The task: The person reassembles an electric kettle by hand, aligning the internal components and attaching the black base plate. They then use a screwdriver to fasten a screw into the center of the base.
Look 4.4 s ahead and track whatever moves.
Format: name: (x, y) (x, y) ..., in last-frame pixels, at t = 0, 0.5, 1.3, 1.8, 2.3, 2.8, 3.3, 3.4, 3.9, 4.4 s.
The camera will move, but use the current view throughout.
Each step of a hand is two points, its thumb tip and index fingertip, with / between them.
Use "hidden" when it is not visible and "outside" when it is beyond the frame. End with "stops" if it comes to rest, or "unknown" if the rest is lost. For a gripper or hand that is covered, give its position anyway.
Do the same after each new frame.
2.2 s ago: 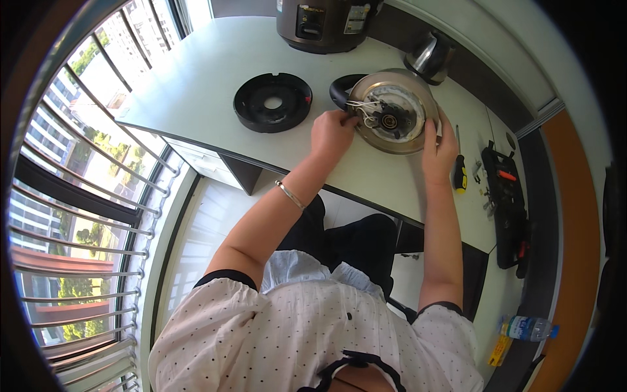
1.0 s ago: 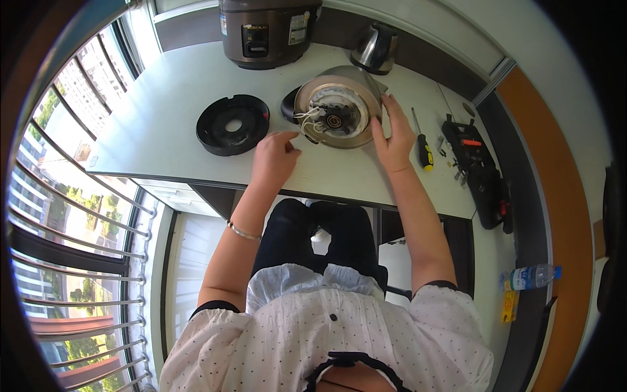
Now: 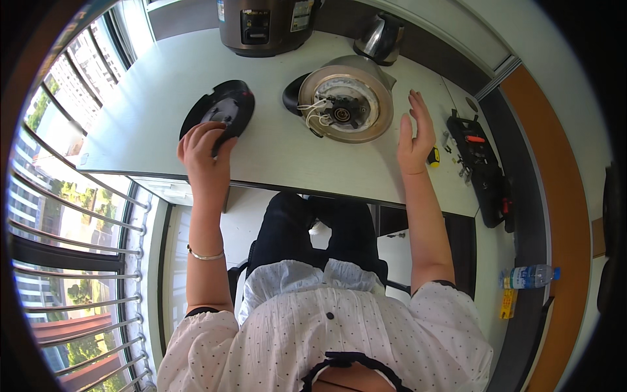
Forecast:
round black kettle base plate: (218, 117) (232, 120) (383, 197) (383, 182) (405, 178) (407, 176) (406, 177) (404, 178) (388, 183) (374, 183)
left hand: (231, 140)/(224, 133) (198, 178)/(190, 158) (350, 213)/(353, 200) (346, 201)/(340, 176) (321, 165)/(314, 160) (296, 132)/(296, 137) (300, 137)/(298, 139) (300, 139)/(298, 140) (294, 147)/(291, 147) (288, 150)/(287, 149)
right hand: (404, 114)/(411, 98) (414, 126)/(426, 105) (426, 190)/(429, 168) (428, 176)/(432, 162) (437, 162)/(425, 165) (438, 160)/(422, 165) (438, 162)/(423, 164) (438, 163)/(423, 165) (427, 171)/(417, 170) (411, 174)/(411, 164)

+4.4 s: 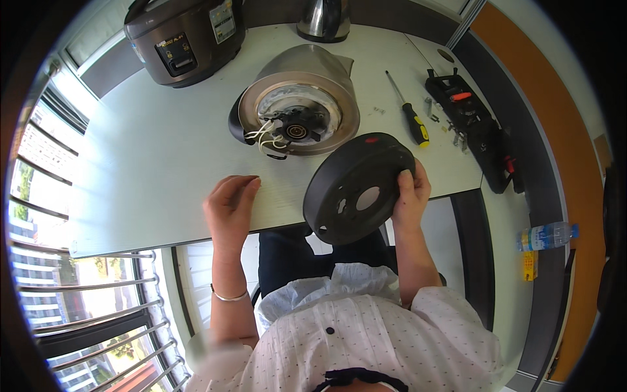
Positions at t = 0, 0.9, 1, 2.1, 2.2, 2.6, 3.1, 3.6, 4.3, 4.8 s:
steel electric kettle body with black handle: (299, 101) (299, 101) (299, 101) (327, 81) (325, 77) (285, 54) (264, 67) (267, 66) (284, 55) (268, 51)
round black kettle base plate: (360, 189) (354, 193) (354, 193) (390, 148) (392, 144) (375, 79) (332, 62) (336, 58) (374, 29) (400, 92)
left hand: (255, 183)/(253, 181) (247, 149)/(225, 116) (252, 138)/(235, 110) (291, 95)/(261, 104) (287, 86)/(260, 98) (241, 62)/(241, 84) (250, 80)/(242, 92) (277, 104)/(248, 92) (260, 87)/(243, 89) (239, 80)/(225, 84)
right hand: (399, 171)/(397, 155) (391, 176)/(391, 158) (393, 174)/(390, 158) (432, 133)/(410, 134) (436, 128)/(413, 126) (423, 62)/(400, 63) (373, 34)/(357, 49) (380, 42)/(359, 52) (428, 51)/(407, 36) (452, 118)/(437, 106)

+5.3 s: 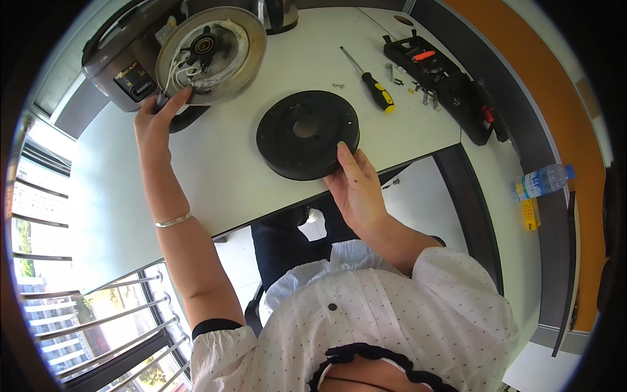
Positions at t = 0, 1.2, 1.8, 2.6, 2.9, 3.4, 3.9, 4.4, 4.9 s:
steel electric kettle body with black handle: (211, 57) (222, 58) (229, 59) (196, 78) (196, 79) (195, 82) (188, 81) (192, 78) (200, 74)
round black kettle base plate: (308, 134) (303, 146) (309, 39) (251, 43) (250, 43) (250, 44) (249, 45) (239, 50) (253, 54)
left hand: (186, 90)/(175, 96) (204, 95)/(188, 99) (217, 96)/(195, 102) (215, 98)/(192, 105) (215, 99)/(195, 102) (208, 99)/(195, 100) (205, 92)/(193, 103) (213, 93)/(195, 106) (224, 97)/(199, 106)
right hand: (345, 144)/(335, 143) (310, 134)/(294, 102) (311, 31)/(327, 12) (260, 33)/(293, 9) (258, 32)/(296, 7) (259, 32)/(297, 4) (257, 36)/(296, 0) (257, 41)/(291, 7) (273, 17)/(283, 14)

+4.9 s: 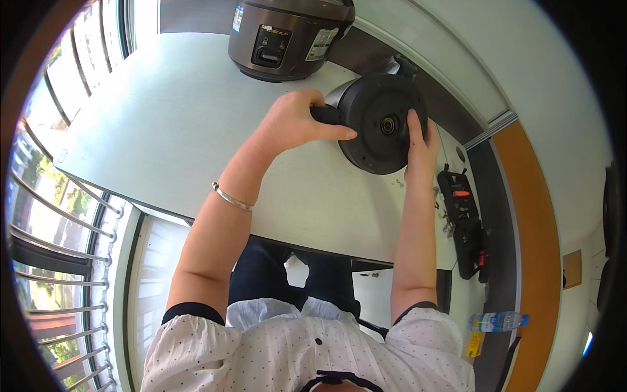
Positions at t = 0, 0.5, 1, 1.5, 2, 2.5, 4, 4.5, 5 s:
steel electric kettle body with black handle: (336, 99) (359, 114) (365, 119) (363, 118) (361, 116) (361, 115) (355, 111) (353, 112) (358, 102)
round black kettle base plate: (383, 123) (392, 150) (393, 155) (392, 154) (392, 156) (389, 155) (371, 158) (372, 157) (358, 153)
left hand: (349, 138)/(315, 122) (358, 168)/(335, 138) (361, 176)/(348, 126) (356, 170)/(351, 118) (359, 174)/(354, 121) (362, 168)/(349, 120) (345, 173)/(339, 115) (348, 170)/(338, 115) (328, 162)/(320, 109)
right hand: (414, 111)/(412, 109) (419, 146)/(416, 138) (420, 151)/(416, 142) (418, 151)/(415, 142) (413, 150)/(412, 143) (408, 151)/(410, 142) (388, 154)/(398, 140) (387, 154)/(400, 140) (377, 152)/(393, 135)

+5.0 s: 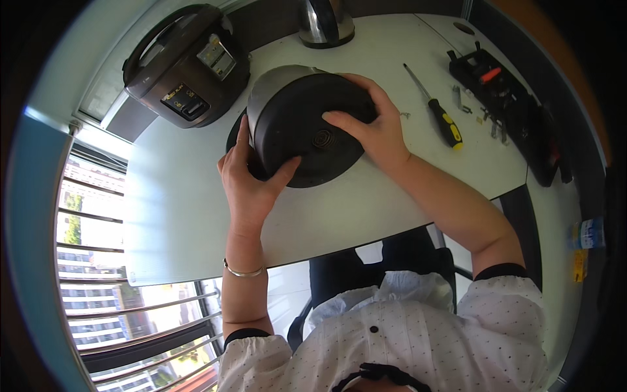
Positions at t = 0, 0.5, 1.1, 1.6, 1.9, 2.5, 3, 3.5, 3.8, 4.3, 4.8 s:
steel electric kettle body with black handle: (269, 86) (287, 68) (290, 66) (296, 75) (299, 80) (297, 116) (263, 186) (258, 192) (255, 195) (251, 201) (253, 211)
round black kettle base plate: (315, 130) (291, 131) (292, 127) (264, 120) (249, 120) (247, 93) (274, 105) (286, 117) (289, 119) (278, 131) (276, 143)
left hand: (294, 163)/(250, 121) (264, 157)/(243, 134) (269, 154)/(247, 134) (238, 147)/(229, 129) (216, 144)/(211, 128) (208, 114)/(211, 114) (249, 135)/(249, 142) (270, 152)/(253, 147) (272, 151)/(254, 144) (233, 149)/(229, 157) (197, 120)/(212, 114)
right hand: (329, 117)/(340, 79) (334, 106)/(324, 77) (326, 105)/(321, 75) (322, 101)/(307, 75) (322, 100)/(305, 81) (318, 117)/(309, 85) (321, 122)/(314, 86) (334, 121)/(315, 96) (335, 122)/(317, 104) (327, 129)/(308, 108) (323, 141)/(303, 109)

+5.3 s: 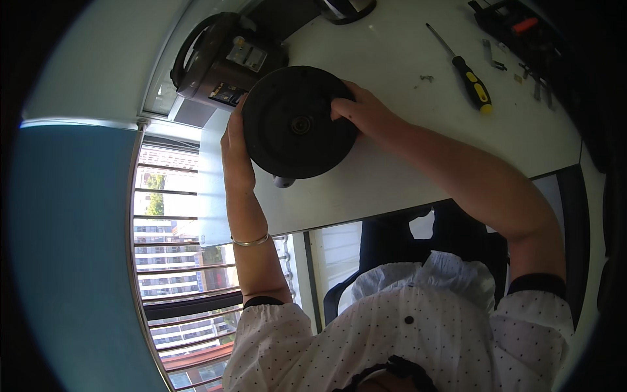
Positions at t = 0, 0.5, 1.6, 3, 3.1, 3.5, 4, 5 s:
left hand: (228, 113)/(248, 102) (231, 104)/(248, 97) (241, 107)/(251, 102) (252, 99)/(253, 86) (250, 99)/(252, 85) (240, 100)/(253, 82) (247, 105)/(255, 84) (252, 120)/(254, 86)
right hand: (330, 111)/(322, 92) (320, 97)/(314, 91) (317, 93)/(320, 90) (327, 79)/(332, 89) (326, 80)/(332, 90) (322, 86)/(331, 95) (327, 86)/(332, 93) (325, 95)/(329, 96)

